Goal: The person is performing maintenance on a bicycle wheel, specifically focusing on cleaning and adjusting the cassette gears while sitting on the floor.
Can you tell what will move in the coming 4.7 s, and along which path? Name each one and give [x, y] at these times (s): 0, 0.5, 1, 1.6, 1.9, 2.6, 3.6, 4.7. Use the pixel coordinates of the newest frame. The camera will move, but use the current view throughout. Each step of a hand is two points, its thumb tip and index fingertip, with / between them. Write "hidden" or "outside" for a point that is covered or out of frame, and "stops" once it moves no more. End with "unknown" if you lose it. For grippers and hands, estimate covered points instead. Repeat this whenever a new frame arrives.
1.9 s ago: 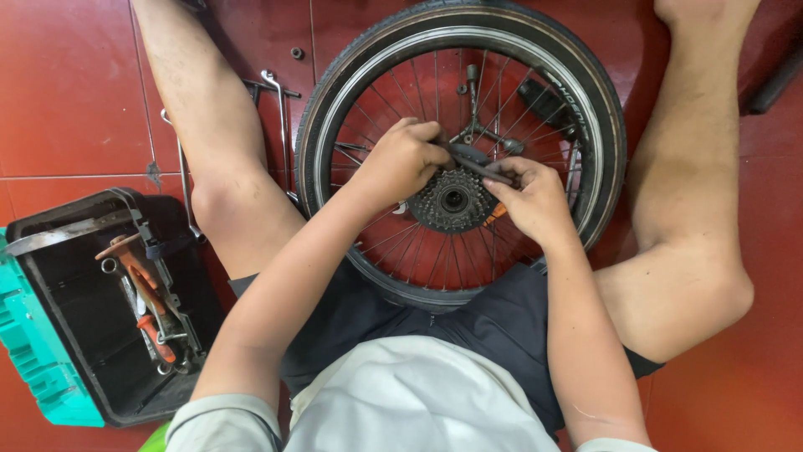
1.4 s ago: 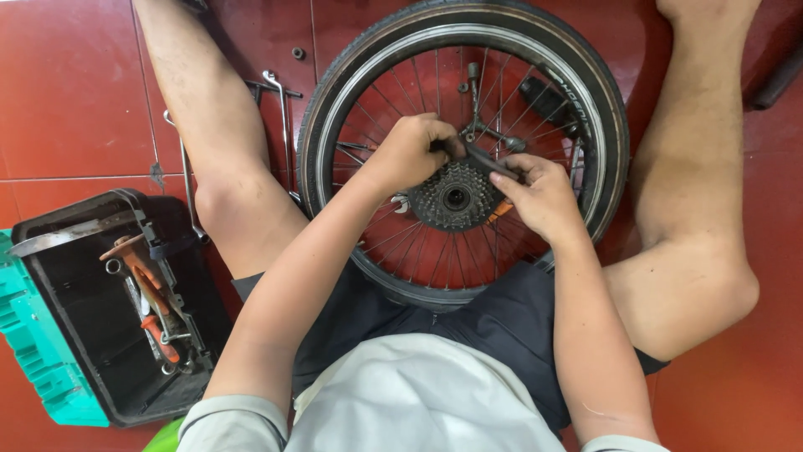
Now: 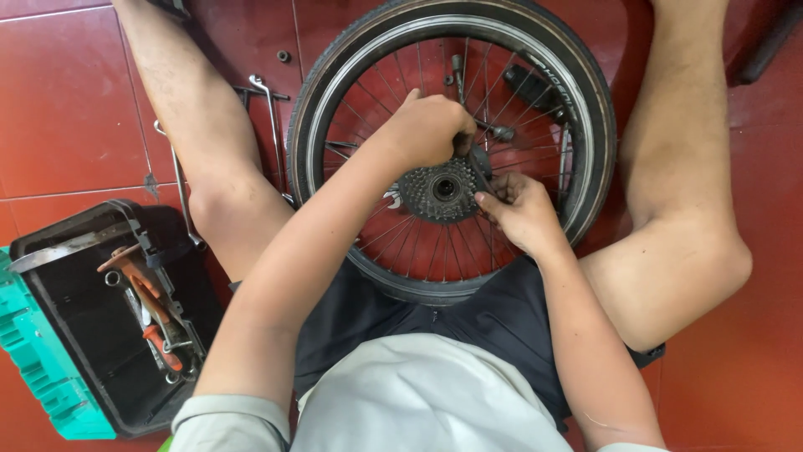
left hand: [445, 145]/[462, 155] [445, 219]/[449, 176] [443, 216]/[439, 158] [449, 213]/[445, 160] [448, 209]/[437, 161] [441, 215]/[440, 159] [447, 208]/[432, 157] [445, 211]/[433, 149]
right hand: [480, 198]/[485, 195] [478, 187]/[470, 152] [482, 191]/[476, 158] [486, 194]/[489, 185] [479, 195]/[480, 180] [482, 189]/[479, 138] [476, 188]/[481, 172] [477, 196]/[481, 179]

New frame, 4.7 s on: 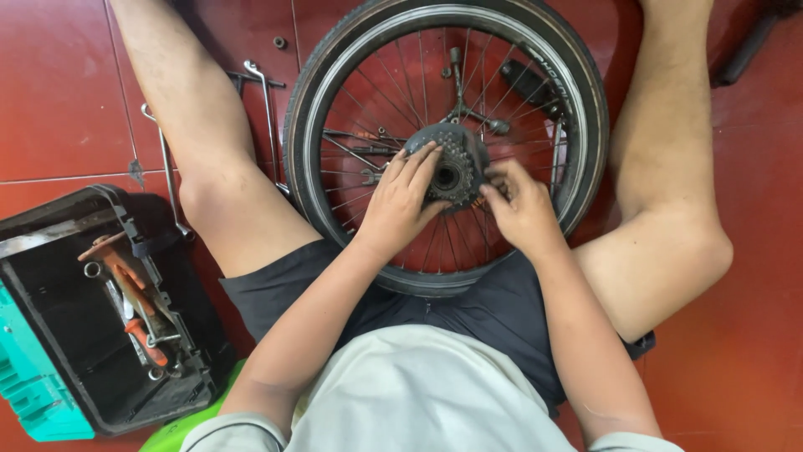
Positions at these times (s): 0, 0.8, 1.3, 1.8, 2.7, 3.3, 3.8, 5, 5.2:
left hand: [449, 206]/[440, 143] [449, 205]/[441, 142] [439, 212]/[447, 142] [456, 205]/[436, 137] [444, 210]/[450, 142] [450, 205]/[454, 142] [448, 205]/[450, 137] [462, 209]/[442, 138] [445, 210]/[459, 144]

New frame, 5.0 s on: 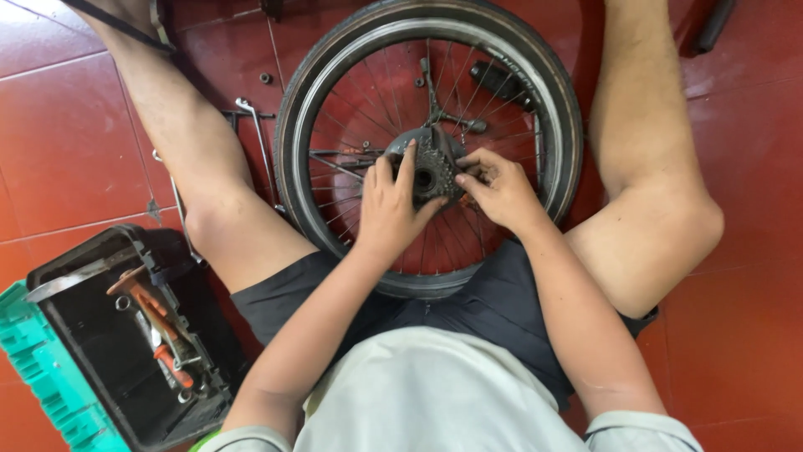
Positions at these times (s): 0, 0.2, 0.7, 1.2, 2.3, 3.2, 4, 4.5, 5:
left hand: [444, 207]/[413, 141] [428, 210]/[430, 145] [432, 210]/[423, 137] [431, 209]/[426, 141] [432, 207]/[420, 144] [430, 217]/[423, 143] [427, 210]/[416, 141] [426, 205]/[426, 137] [423, 209]/[421, 135]
right hand: [461, 180]/[458, 165] [459, 178]/[458, 165] [461, 177]/[459, 164] [461, 178]/[458, 164] [459, 178]/[457, 165] [454, 185]/[454, 154] stops

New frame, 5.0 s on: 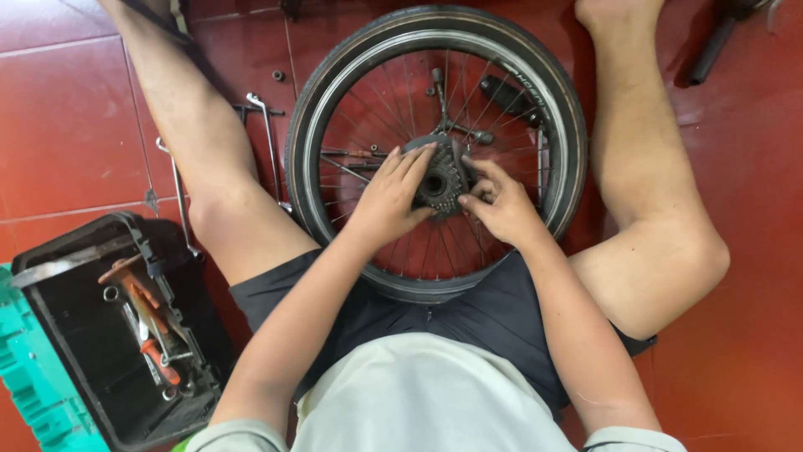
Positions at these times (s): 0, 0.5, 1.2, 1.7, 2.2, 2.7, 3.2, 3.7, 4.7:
left hand: [429, 218]/[433, 145] [432, 217]/[429, 145] [445, 213]/[423, 155] [445, 216]/[430, 152] [434, 216]/[442, 147] [427, 216]/[442, 149] [431, 220]/[449, 152] [443, 218]/[441, 149] [456, 207]/[432, 153]

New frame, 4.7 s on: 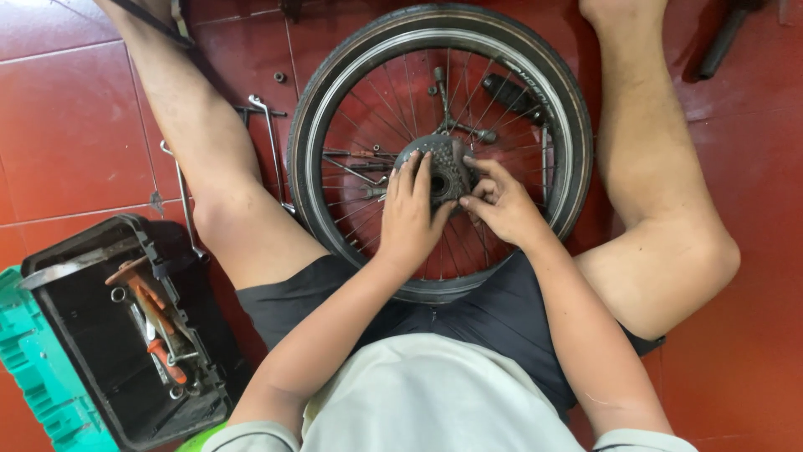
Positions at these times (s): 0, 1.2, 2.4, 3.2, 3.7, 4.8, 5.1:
dark folded cleaning strip: [462, 169] [475, 164] [424, 187] [341, 183] [338, 182] [467, 228] [487, 173]
bicycle cassette gears: [438, 183] [440, 182] [414, 172] [414, 172] [414, 172] [414, 172] [424, 175]
left hand: [453, 206]/[428, 152] [434, 218]/[429, 151] [403, 170]/[406, 162] [320, 179]/[319, 171] [315, 181]/[314, 158] [453, 216]/[454, 193] [441, 210]/[416, 142]
right hand: [465, 202]/[466, 165] [483, 187]/[484, 170] [454, 197]/[450, 191] [366, 182]/[356, 167] [358, 188]/[357, 174] [460, 229]/[464, 227] [478, 195]/[484, 180]

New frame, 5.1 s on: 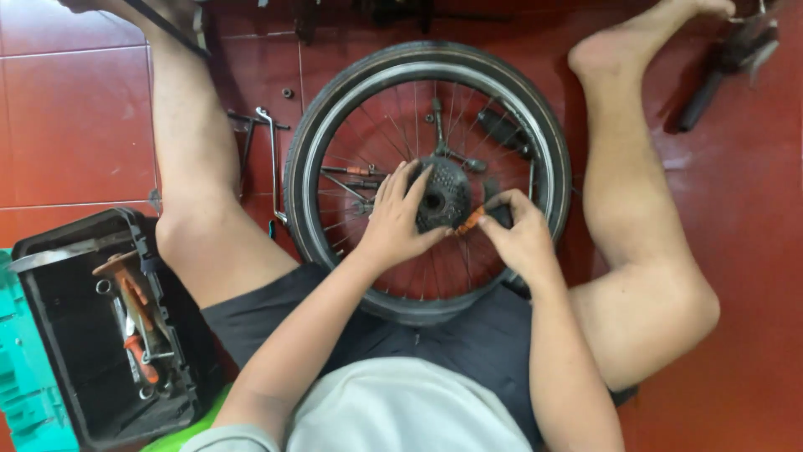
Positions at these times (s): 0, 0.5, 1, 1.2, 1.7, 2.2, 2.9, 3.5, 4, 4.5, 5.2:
dark folded cleaning strip: [494, 203] [478, 185] [474, 187] [458, 179] [458, 177] [458, 169] [460, 173] [464, 174] [469, 176] [465, 171] [458, 163]
left hand: [447, 235]/[430, 167] [444, 246]/[452, 182] [460, 253]/[449, 187] [444, 184]/[435, 151] [432, 185]/[429, 174] [432, 183]/[427, 176] [427, 177]/[423, 171] [423, 181]/[422, 172] [422, 157]/[426, 152] [435, 195]/[423, 184] [464, 223]/[439, 176]
right hand: [484, 224]/[490, 210] [476, 201]/[487, 183] [478, 200]/[480, 183] [470, 195]/[467, 174] [472, 190]/[466, 172] [469, 175]/[460, 161] [474, 181]/[464, 166] [482, 187]/[476, 173] [483, 191]/[484, 174] [478, 192]/[474, 158] [470, 167]/[460, 159]

